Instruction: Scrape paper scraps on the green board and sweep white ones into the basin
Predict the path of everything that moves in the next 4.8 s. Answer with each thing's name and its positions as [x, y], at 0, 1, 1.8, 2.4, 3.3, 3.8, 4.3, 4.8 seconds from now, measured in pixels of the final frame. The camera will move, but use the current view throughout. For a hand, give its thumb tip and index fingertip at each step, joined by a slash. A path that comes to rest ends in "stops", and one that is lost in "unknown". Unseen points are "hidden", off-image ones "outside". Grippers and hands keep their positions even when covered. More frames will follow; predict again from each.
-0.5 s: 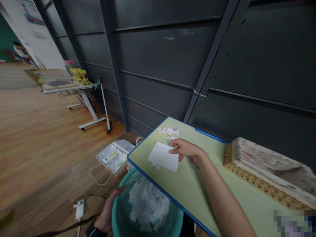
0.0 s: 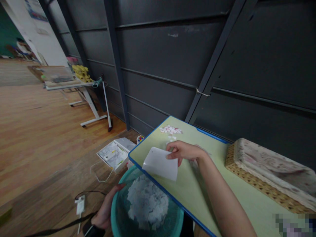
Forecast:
white paper card: [160, 163] [183, 137] [182, 138] [185, 138] [192, 155] [188, 145] [183, 148] [182, 141]
larger white paper scrap: hidden hidden hidden hidden [177, 160] [173, 162] [168, 164] [168, 164]
right hand: [166, 163]/[167, 159] [191, 131]/[189, 134] [189, 131]/[187, 135] [192, 133]/[192, 136] [195, 145]/[197, 152] [193, 138]/[193, 144] [189, 139]/[188, 144] [189, 134]/[187, 138]

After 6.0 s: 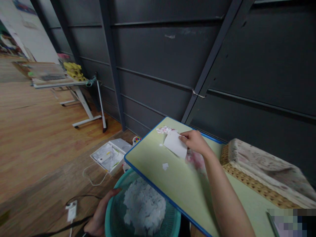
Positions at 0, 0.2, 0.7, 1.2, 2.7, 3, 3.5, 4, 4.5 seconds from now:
white paper card: [175, 144] [179, 142] [173, 144] [177, 143] [162, 148] [171, 153] [164, 162] [172, 182] [163, 169]
teal plastic basin: [143, 208] [143, 208] [143, 207] [143, 207] [141, 208] [141, 214] [138, 219] [135, 221] [131, 220]
larger white paper scrap: [165, 167] [165, 167] [165, 167] [165, 167] [165, 167] [165, 167] [161, 171] [156, 177] hidden
small white paper scrap: [161, 145] [161, 145] [160, 145] [158, 146] [155, 152] [155, 158] [147, 163] [139, 170] [139, 170]
left hand: [123, 190]/[124, 191] [122, 190]/[123, 191] [122, 190]/[123, 191] [120, 191]/[122, 191] [121, 190]/[121, 192] [121, 190]/[123, 193] [118, 194]/[120, 199] [113, 199]/[114, 201] [111, 197]/[111, 202]
right hand: [181, 137]/[181, 142] [183, 136]/[181, 140] [180, 137]/[180, 143] [184, 136]/[181, 139] [169, 144]/[166, 144] [180, 150]/[177, 149] [172, 158]/[170, 158] [182, 176]/[179, 178] [172, 167]/[170, 165]

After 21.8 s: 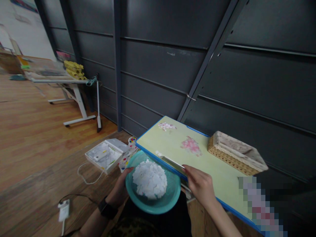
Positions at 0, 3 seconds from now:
white paper card: [174, 163] [177, 136]
right hand: [188, 172]/[182, 168] [184, 134]/[182, 137]

